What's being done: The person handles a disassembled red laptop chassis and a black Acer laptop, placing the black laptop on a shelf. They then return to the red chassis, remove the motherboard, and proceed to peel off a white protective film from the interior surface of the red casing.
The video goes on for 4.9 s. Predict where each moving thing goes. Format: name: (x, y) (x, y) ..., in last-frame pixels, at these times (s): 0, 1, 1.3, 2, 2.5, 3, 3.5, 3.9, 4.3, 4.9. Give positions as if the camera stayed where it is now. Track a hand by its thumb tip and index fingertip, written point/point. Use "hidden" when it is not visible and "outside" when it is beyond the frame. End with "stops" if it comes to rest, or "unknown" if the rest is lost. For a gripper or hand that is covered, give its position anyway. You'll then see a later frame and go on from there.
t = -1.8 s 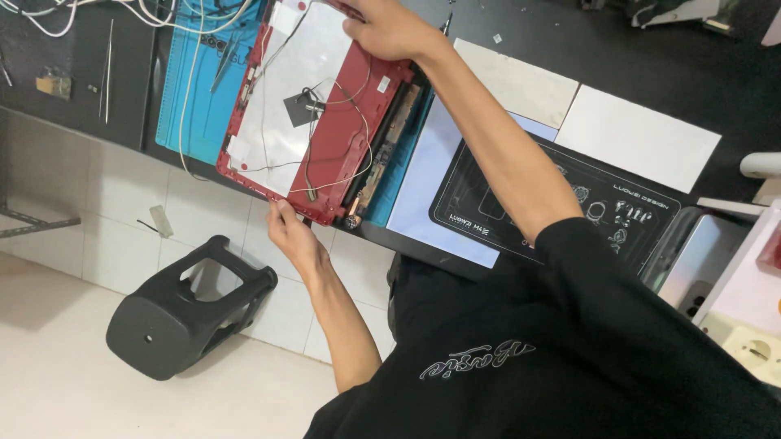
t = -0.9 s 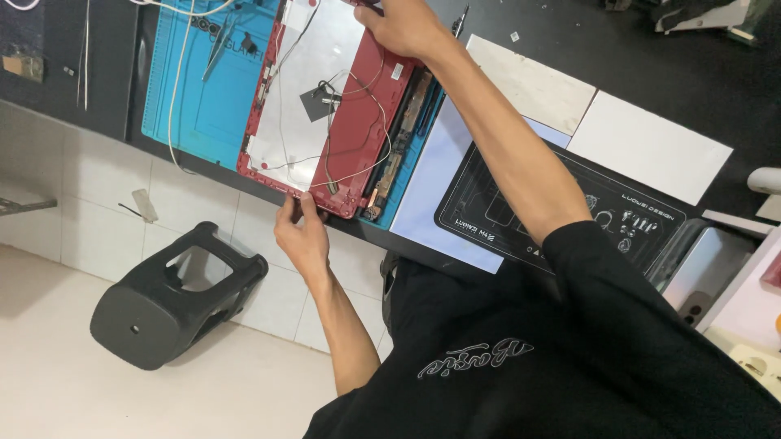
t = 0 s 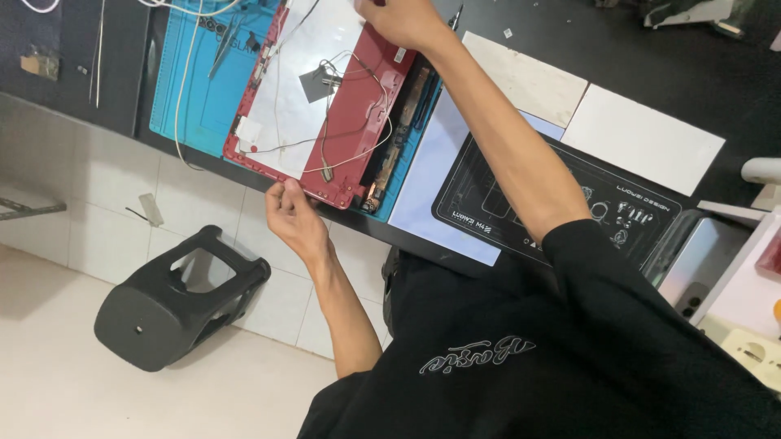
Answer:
red laptop lid casing: (323, 88) (606, 157) (617, 150) (635, 143) stops
thin white and grey laptop cables: (383, 100) (621, 194) (625, 190) (623, 188) (642, 177) (632, 197) (621, 237) (696, 178) (660, 116) (668, 98)
left hand: (291, 183)/(294, 183) (509, 132)/(512, 116) (523, 122)/(520, 112) (568, 197)/(567, 190) (520, 152)/(511, 163) (520, 188)/(495, 205) (587, 228)/(600, 208) (583, 234)/(585, 227) (606, 151)/(620, 115) (624, 115)/(638, 80)
right hand: (360, 2)/(369, 5) (681, 201)/(709, 181) (685, 199)/(708, 185) (643, 201)/(644, 198) (650, 200)/(645, 200) (637, 213)/(638, 218) (613, 243)/(620, 259) (649, 189)/(658, 193) (657, 121)/(666, 119) (664, 107)/(672, 105)

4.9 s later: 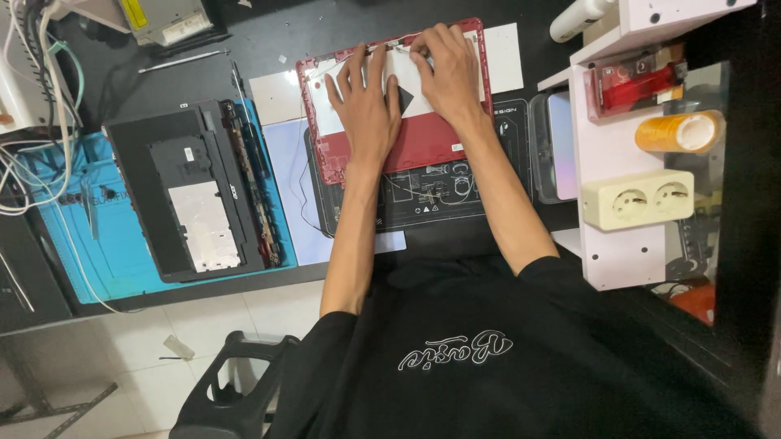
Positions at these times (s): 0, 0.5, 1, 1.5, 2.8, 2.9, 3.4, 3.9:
thin white and grey laptop cables: (408, 49) (409, 46) (407, 41) (407, 37) (408, 32) (408, 32) (406, 32) (413, 32)
left hand: (393, 80)/(378, 48) (387, 77)/(380, 48) (386, 82)/(388, 44) (379, 87)/(392, 46) (402, 84)/(401, 48) (402, 85)/(401, 48) (404, 81)/(403, 46) (408, 77)/(406, 40)
right hand: (414, 56)/(417, 51) (415, 53)/(419, 50) (412, 49)/(417, 47) (412, 48)/(418, 47) (414, 38)/(422, 38) (413, 37)/(422, 37) (410, 33)/(420, 33) (422, 47)/(427, 41)

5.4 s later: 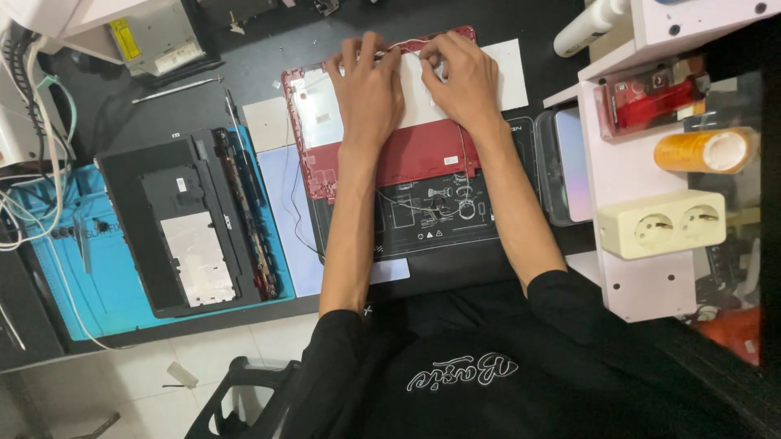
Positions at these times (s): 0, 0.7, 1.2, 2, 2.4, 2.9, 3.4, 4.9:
thin white and grey laptop cables: (419, 46) (420, 48) (422, 44) (458, 122) (460, 116) (463, 120) (472, 118) (472, 120)
left hand: (391, 72)/(397, 49) (392, 72)/(399, 50) (398, 79)/(407, 52) (401, 78)/(409, 51) (407, 73)/(412, 46) (411, 82)/(424, 52) stops
right hand: (424, 63)/(427, 57) (426, 55)/(429, 50) (428, 43)/(435, 42) (430, 43)/(438, 38) (443, 61)/(447, 51) (445, 58)/(449, 56) (463, 46)/(468, 43) (466, 47)/(475, 44)

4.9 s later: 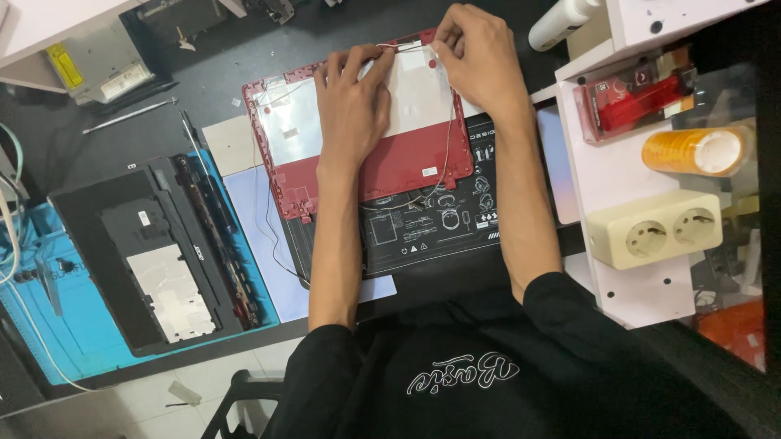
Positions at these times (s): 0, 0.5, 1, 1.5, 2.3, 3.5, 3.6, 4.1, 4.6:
left hand: (380, 88)/(389, 52) (379, 89)/(390, 53) (379, 90)/(394, 52) (381, 88)/(395, 45) (399, 94)/(412, 42) (415, 84)/(427, 41) (413, 85)/(425, 40) (424, 71)/(429, 30) (426, 72)/(435, 36)
right hand: (435, 43)/(444, 39) (429, 27)/(442, 25) (432, 30)/(441, 28) (432, 32)/(441, 27) (438, 38)/(443, 36) (450, 41)/(452, 32) stops

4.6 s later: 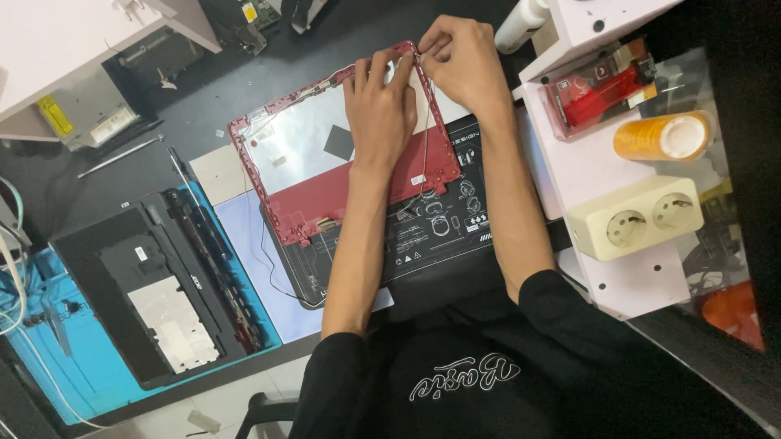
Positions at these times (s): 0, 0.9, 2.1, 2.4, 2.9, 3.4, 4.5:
thin white and grey laptop cables: (427, 129) (432, 136) (435, 145) (437, 146) (437, 147) (435, 142) (441, 147)
left hand: (405, 87)/(409, 53) (398, 90)/(414, 56) (401, 94)/(420, 59) (401, 93)/(420, 58) (405, 91)/(422, 61) (402, 92)/(421, 67) (399, 97)/(421, 69)
right hand: (424, 55)/(426, 47) (431, 63)/(431, 58) (425, 104)/(437, 93) (430, 100)/(436, 96) (428, 99)/(435, 95) (440, 89)/(447, 88) (432, 96)/(438, 93)

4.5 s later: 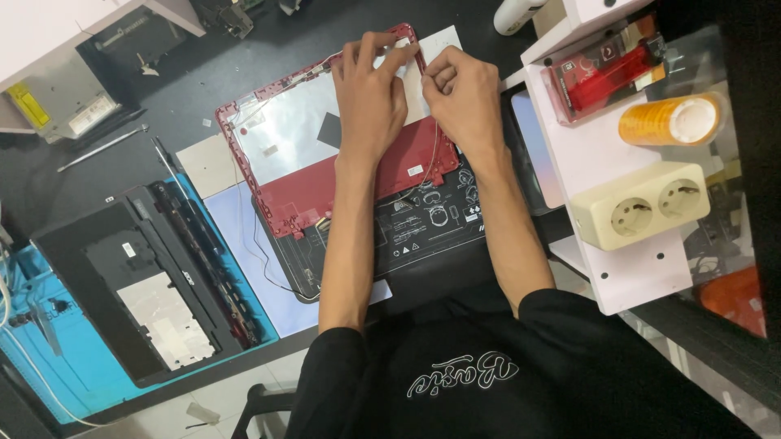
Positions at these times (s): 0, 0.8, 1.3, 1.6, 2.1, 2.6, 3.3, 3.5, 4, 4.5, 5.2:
thin white and grey laptop cables: (436, 132) (428, 132) (426, 132) (426, 135) (428, 132) (432, 131) (436, 130) (436, 129) (434, 129) (433, 140) (428, 150)
left hand: (389, 80)/(412, 49) (389, 94)/(413, 56) (389, 96)/(414, 57) (390, 95)/(414, 59) (382, 93)/(409, 63) (384, 96)/(411, 73) (388, 96)/(412, 76) (386, 95)/(413, 74) (386, 96)/(414, 74) (386, 99)/(421, 79) (387, 103)/(422, 88)
right hand: (425, 78)/(430, 74) (414, 85)/(418, 74) (414, 97)/(410, 76) (416, 102)/(413, 83) (424, 103)/(420, 81) (427, 101)/(427, 91) (429, 97)/(436, 93) (434, 91)/(440, 91) (437, 88)/(441, 90) (428, 100)/(432, 100) (420, 108)/(422, 98)

